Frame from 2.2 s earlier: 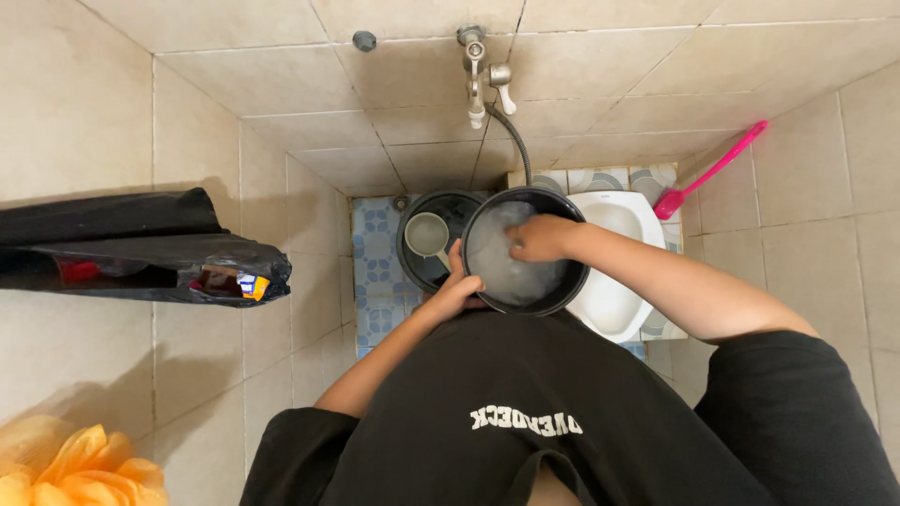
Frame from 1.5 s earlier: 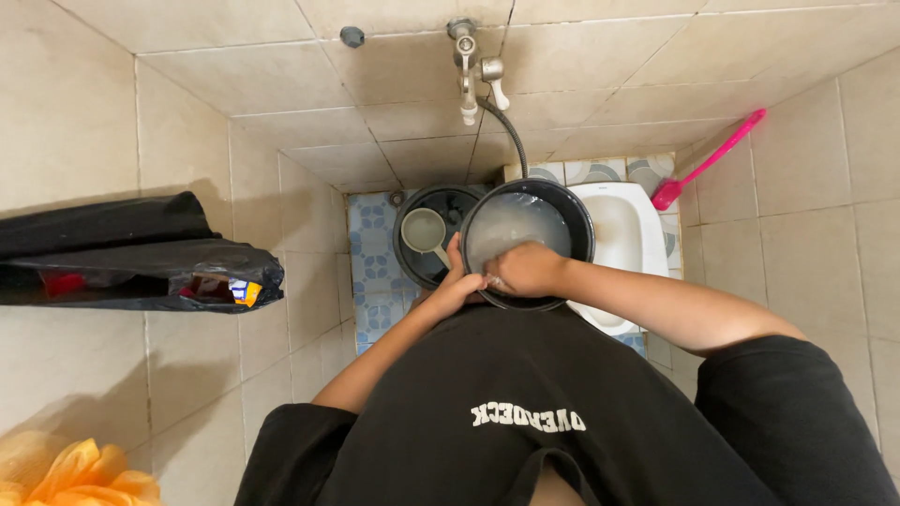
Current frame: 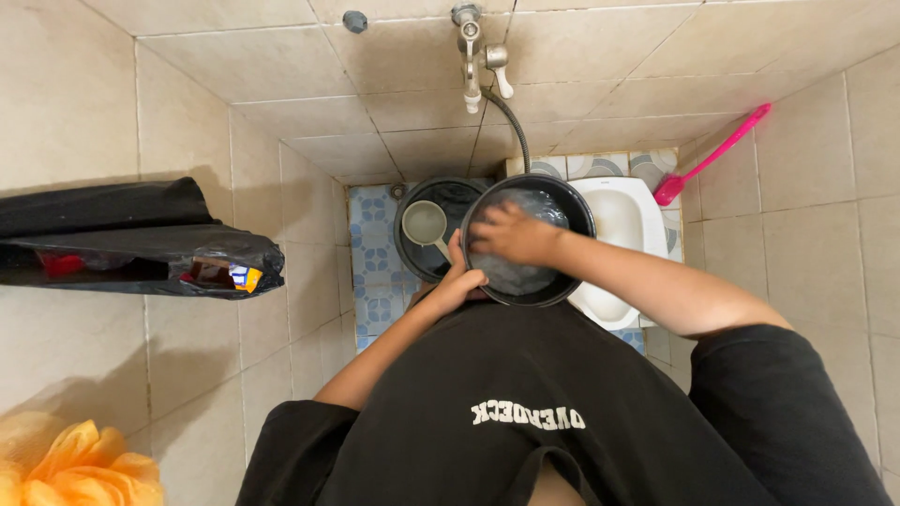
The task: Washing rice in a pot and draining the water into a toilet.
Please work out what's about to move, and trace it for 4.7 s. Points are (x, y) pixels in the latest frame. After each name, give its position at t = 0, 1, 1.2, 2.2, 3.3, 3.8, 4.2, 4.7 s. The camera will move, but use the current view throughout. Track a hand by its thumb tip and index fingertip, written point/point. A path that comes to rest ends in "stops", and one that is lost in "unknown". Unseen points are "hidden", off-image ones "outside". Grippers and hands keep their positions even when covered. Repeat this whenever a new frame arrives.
right hand: (495, 251)/(472, 242) (502, 227)/(499, 242) (503, 238)/(488, 232) (497, 248)/(507, 249) (503, 283)/(482, 270) (495, 251)/(463, 247) (499, 251)/(501, 232) (478, 267)/(484, 265)

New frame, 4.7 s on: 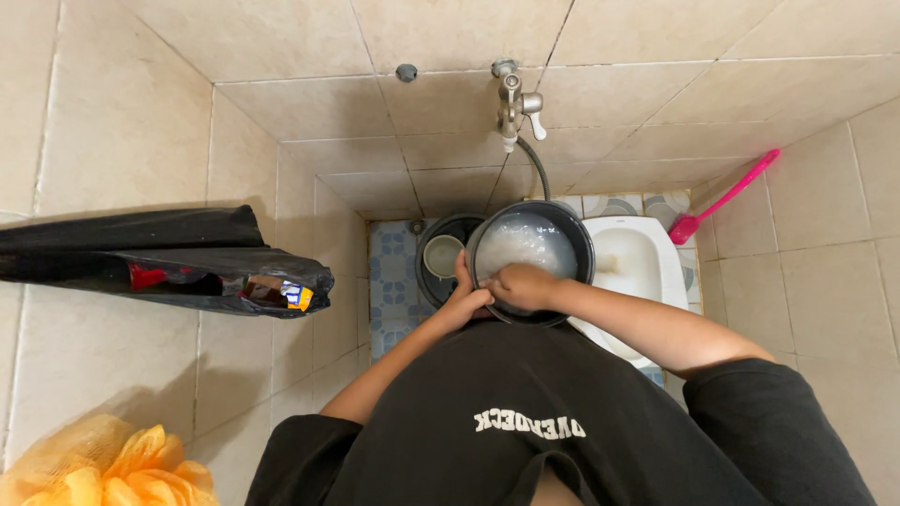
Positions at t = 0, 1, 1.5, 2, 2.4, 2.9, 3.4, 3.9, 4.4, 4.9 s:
right hand: (489, 291)/(494, 290) (507, 306)/(486, 291) (497, 258)/(479, 242) (509, 307)/(503, 301) (492, 294)/(487, 286) (505, 272)/(510, 253) (503, 304)/(485, 285) (501, 250)/(484, 240) (509, 312)/(485, 280) (480, 268)/(468, 260)

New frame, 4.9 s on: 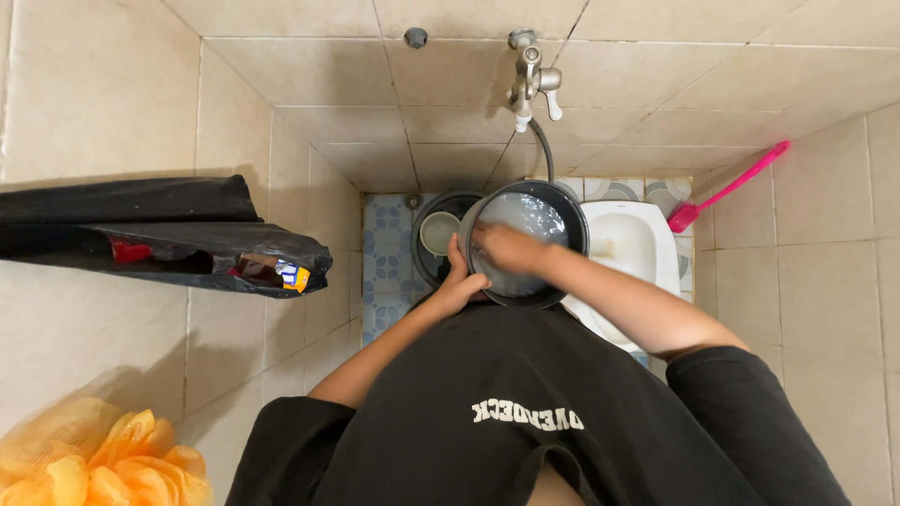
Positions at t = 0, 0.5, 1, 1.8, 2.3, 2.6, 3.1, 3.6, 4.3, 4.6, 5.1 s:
right hand: (481, 249)/(470, 240) (512, 279)/(499, 253) (486, 263)/(490, 253) (491, 283)/(481, 250) (483, 243)/(469, 229) (514, 248)/(499, 219) (489, 282)/(491, 274) (492, 239)/(478, 225) (498, 279)/(475, 261) (482, 267)/(474, 256) (500, 282)/(491, 253)

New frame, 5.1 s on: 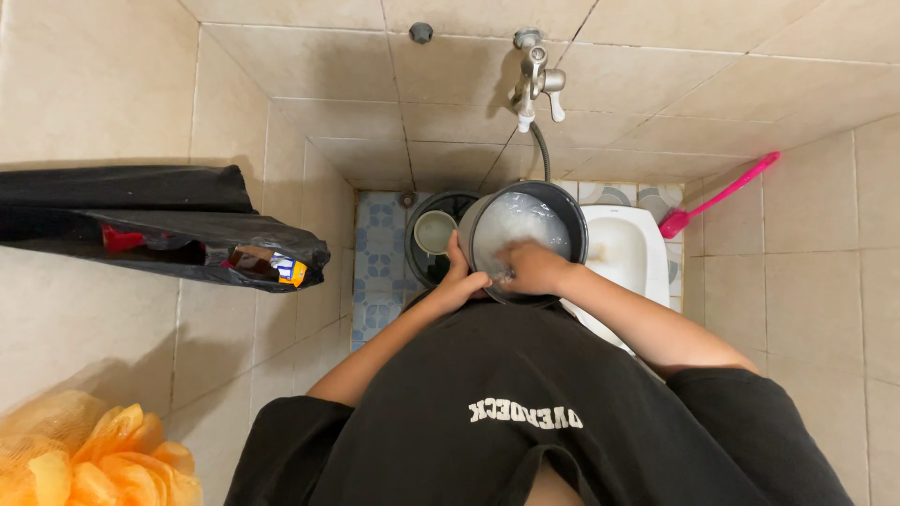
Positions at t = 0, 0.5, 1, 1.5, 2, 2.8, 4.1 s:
dark metal rice pot: (523, 243) (523, 244) (530, 262) (588, 279) (612, 283) (626, 280) (624, 269)
left hand: (485, 276)/(452, 230) (482, 275)/(453, 232) (485, 282)/(469, 240) (552, 285)/(535, 248) (609, 285)/(571, 260) (647, 282)/(604, 246) (656, 293)/(634, 236)
right hand: (500, 282)/(492, 253) (496, 249)/(493, 230) (510, 258)/(494, 238) (600, 264)/(592, 243) (637, 314)/(649, 304) (625, 317)/(632, 311) (602, 307)/(607, 299)

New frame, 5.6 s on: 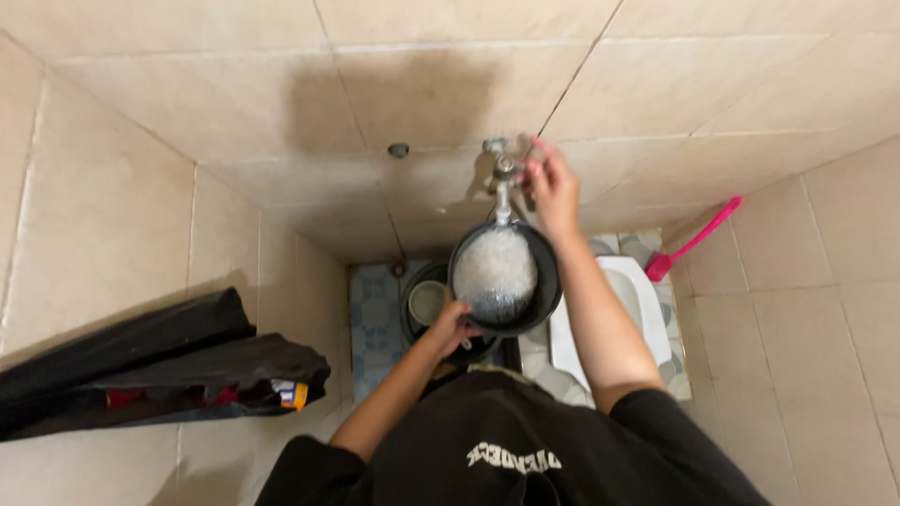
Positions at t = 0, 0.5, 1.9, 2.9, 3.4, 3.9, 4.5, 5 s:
dark metal rice pot: (505, 277) (503, 286) (522, 266) (527, 282) (502, 261) (502, 276) (505, 293) (510, 295)
metal tap lever: (517, 162) (538, 167) (538, 167) (538, 167) (538, 167) (521, 185) (503, 170) (503, 170)
left hand: (467, 305)/(459, 282) (463, 308)/(455, 286) (481, 284)/(474, 258) (481, 274)/(481, 264) (462, 285)/(453, 251) (460, 302)/(447, 269) (461, 315)/(452, 278) (470, 317)/(453, 288)
right hand: (530, 163)/(532, 140) (557, 227)/(558, 219) (573, 261)/(570, 248) (574, 289)/(576, 277) (550, 252)/(549, 239) (528, 175)/(539, 190) (472, 296)/(470, 281) (483, 339)/(475, 326)

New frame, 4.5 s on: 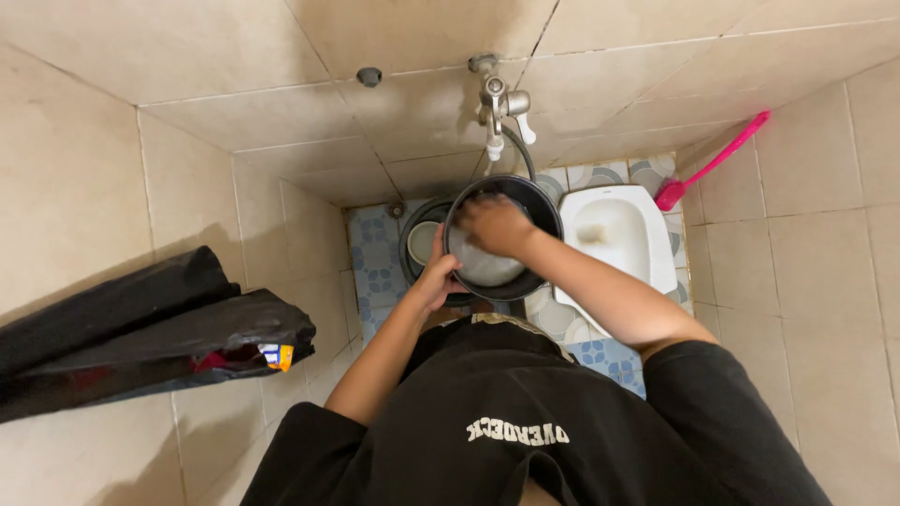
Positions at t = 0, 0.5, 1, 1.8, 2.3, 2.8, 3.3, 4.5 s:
dark metal rice pot: (503, 238) (509, 240) (523, 269) (525, 275) (518, 269) stops
left hand: (457, 262)/(446, 223) (466, 264)/(447, 234) (475, 295)/(453, 250) (477, 309)/(457, 256) (471, 305)/(451, 255) (474, 301)/(452, 254) (471, 296)/(449, 250) (472, 288)/(454, 247)
right hand: (469, 242)/(466, 226) (481, 286)/(472, 273) (491, 271)/(475, 263) (487, 295)/(485, 282) (504, 310)/(486, 276) (479, 289)/(472, 277) (489, 308)/(493, 285) (502, 310)/(481, 299)

